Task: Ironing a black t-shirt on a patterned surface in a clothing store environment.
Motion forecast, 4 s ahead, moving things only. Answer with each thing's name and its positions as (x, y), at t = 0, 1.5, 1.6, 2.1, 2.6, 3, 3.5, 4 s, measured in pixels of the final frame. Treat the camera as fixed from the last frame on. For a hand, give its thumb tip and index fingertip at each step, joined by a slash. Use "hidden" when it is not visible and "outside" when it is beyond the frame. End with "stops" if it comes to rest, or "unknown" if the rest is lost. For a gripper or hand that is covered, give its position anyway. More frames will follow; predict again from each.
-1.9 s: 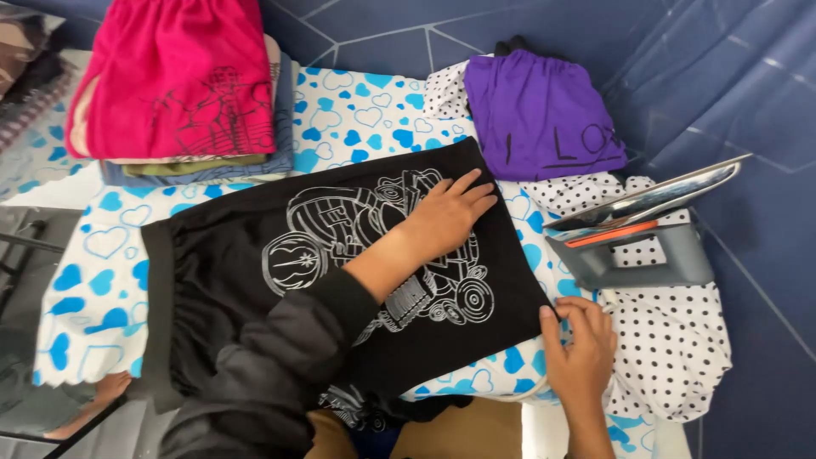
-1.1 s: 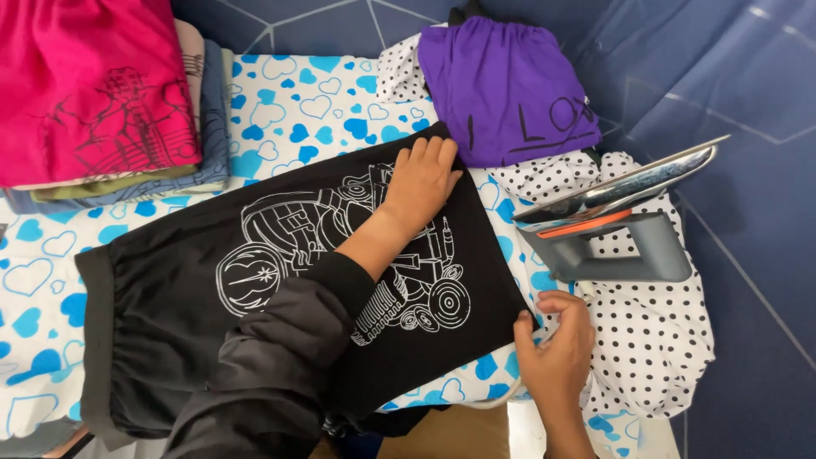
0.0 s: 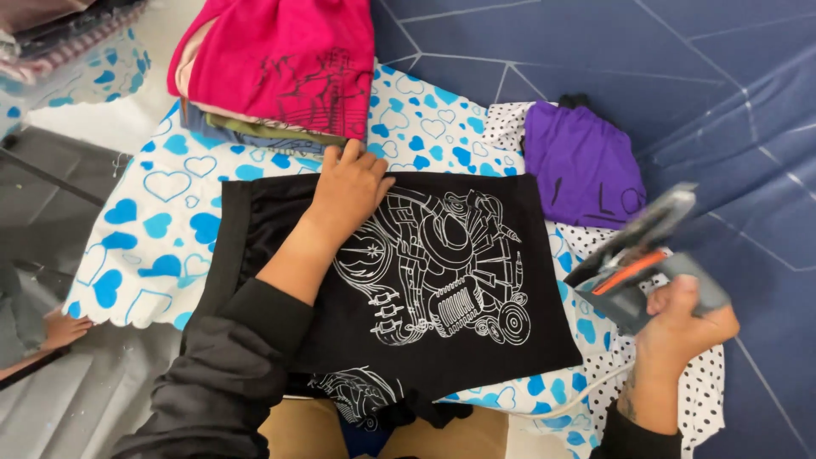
grey and orange iron: (641, 265) (512, 279) (513, 274) (520, 249) (519, 264) (519, 250) (512, 245) (507, 250)
left hand: (393, 179)/(375, 170) (451, 185)/(450, 167) (447, 178)/(451, 165) (401, 176)/(405, 170) (383, 166)/(384, 163) (385, 170)/(388, 161) (380, 172)/(388, 168) (378, 172)/(381, 170)
right hand: (689, 276)/(675, 304) (487, 250)/(523, 256) (487, 242)/(526, 249) (509, 197)/(538, 215) (511, 215)/(547, 234) (509, 203)/(546, 221) (495, 210)/(531, 223) (486, 226)/(521, 227)

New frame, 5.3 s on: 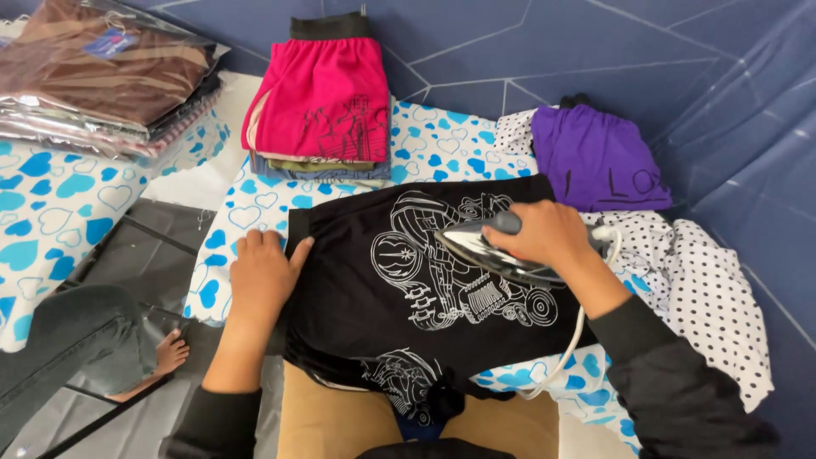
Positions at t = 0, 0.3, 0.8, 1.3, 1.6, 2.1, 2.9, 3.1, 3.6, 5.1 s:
grey and orange iron: (507, 252) (517, 303) (515, 309) (505, 301) (498, 287) (492, 260) (493, 223) (492, 224) (484, 236) (483, 219)
left hand: (311, 240)/(275, 243) (319, 246)/(281, 249) (313, 210)/(303, 214) (291, 199)/(287, 203) (295, 195)/(294, 192) (300, 195)/(302, 190) (303, 196)/(304, 196) (305, 196)/(301, 203) (311, 206)/(293, 210) (308, 206)/(299, 221)
right hand: (481, 237)/(512, 227) (504, 300)/(531, 278) (500, 309)/(522, 288) (491, 298)/(523, 276) (476, 276)/(512, 261) (464, 236)/(505, 236) (471, 177)/(508, 198) (470, 177)/(508, 198) (454, 208)/(497, 214) (461, 179)/(498, 194)

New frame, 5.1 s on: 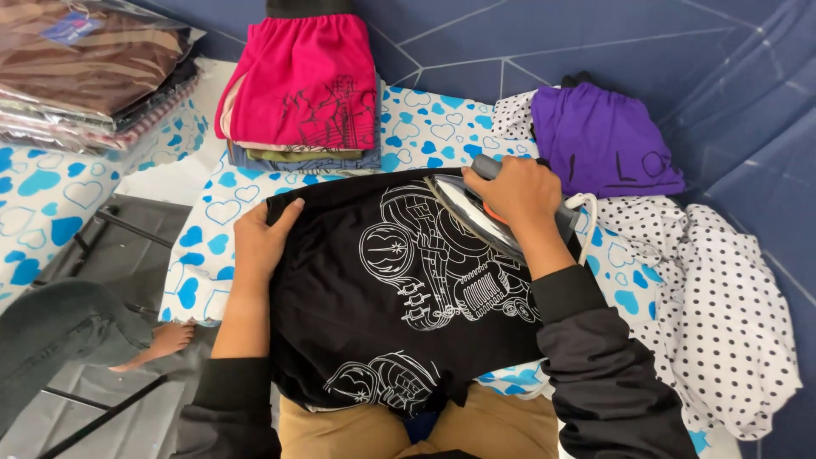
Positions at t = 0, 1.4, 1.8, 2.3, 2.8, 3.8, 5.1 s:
grey and orange iron: (485, 212) (546, 230) (553, 248) (552, 232) (551, 243) (530, 229) (519, 229)
left hand: (298, 205)/(289, 221) (300, 206)/(294, 215) (299, 204)/(290, 213) (298, 203)/(287, 207) stops
right hand: (460, 170)/(500, 184) (541, 188)/(577, 190) (553, 207)/(586, 212) (549, 194)/(582, 198) (546, 199)/(582, 208) (522, 188)/(556, 193) (504, 192)/(540, 198)

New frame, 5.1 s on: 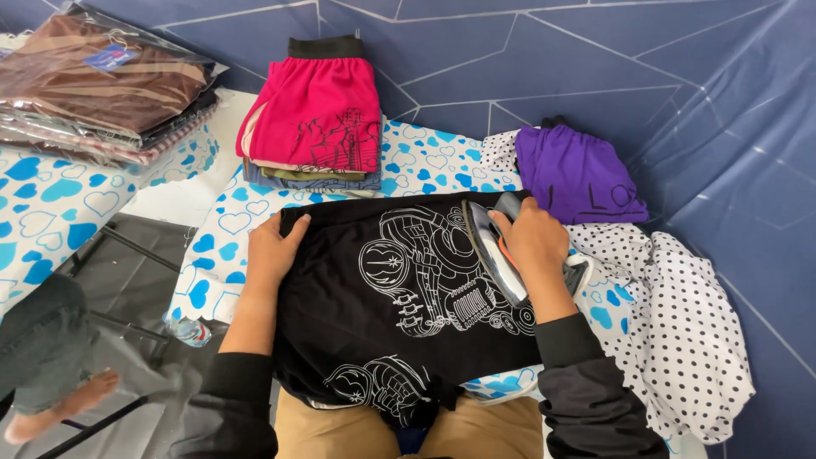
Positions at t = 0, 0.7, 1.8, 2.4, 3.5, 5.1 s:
grey and orange iron: (506, 247) (498, 248) (486, 251) (483, 253) (480, 257) (533, 324)
right hand: (493, 213)/(525, 219) (486, 211)/(518, 217) (474, 215)/(507, 222) (464, 215)/(500, 228) (457, 218)/(493, 228) (519, 323)/(556, 308)

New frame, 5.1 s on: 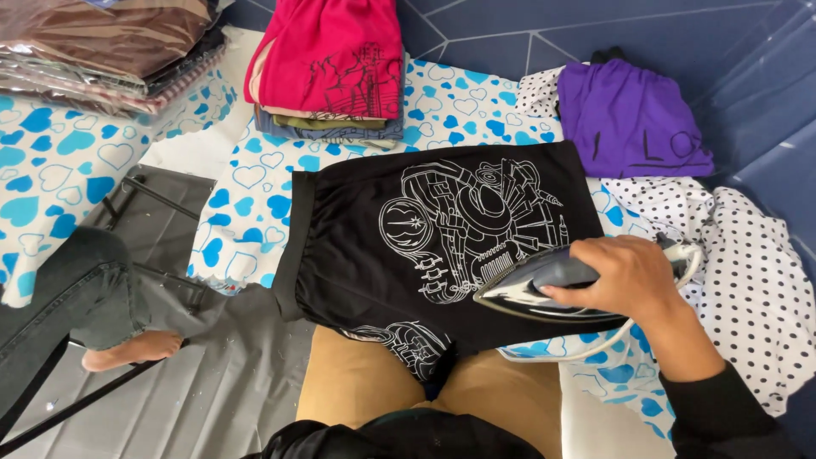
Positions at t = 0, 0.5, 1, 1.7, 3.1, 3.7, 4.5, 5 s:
grey and orange iron: (561, 286) (547, 268) (524, 251) (505, 247) (457, 199) (396, 191) (499, 194) (532, 202)
right hand: (546, 284)/(588, 269) (535, 256)/(578, 244) (510, 241)/(555, 231) (489, 248)/(523, 226) (430, 178)/(471, 166) (364, 174)/(403, 163) (471, 155)/(512, 156) (513, 168)/(557, 174)

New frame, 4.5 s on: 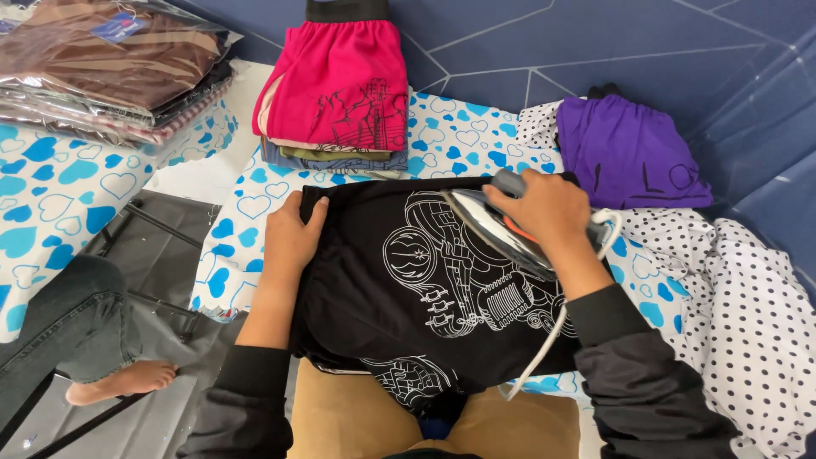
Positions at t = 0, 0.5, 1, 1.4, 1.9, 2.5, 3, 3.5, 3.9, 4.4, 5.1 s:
grey and orange iron: (510, 229) (542, 236) (535, 235) (492, 224) (459, 213) (442, 220) (431, 220) (504, 234) (539, 232) (553, 303) (591, 311)
left hand: (326, 202)/(311, 209) (321, 200)/(312, 203) (330, 201)/(315, 200) (325, 194)/(314, 193) (330, 196)/(320, 194) (325, 195)/(316, 193) stops
right hand: (482, 191)/(521, 191) (523, 204)/(566, 208) (513, 200)/(557, 208) (468, 193)/(510, 195) (433, 177)/(472, 178) (422, 194)/(458, 191) (404, 190)/(441, 181) (478, 201)/(519, 200) (516, 199)/(556, 201) (542, 297)/(570, 270) (573, 301)/(609, 285)

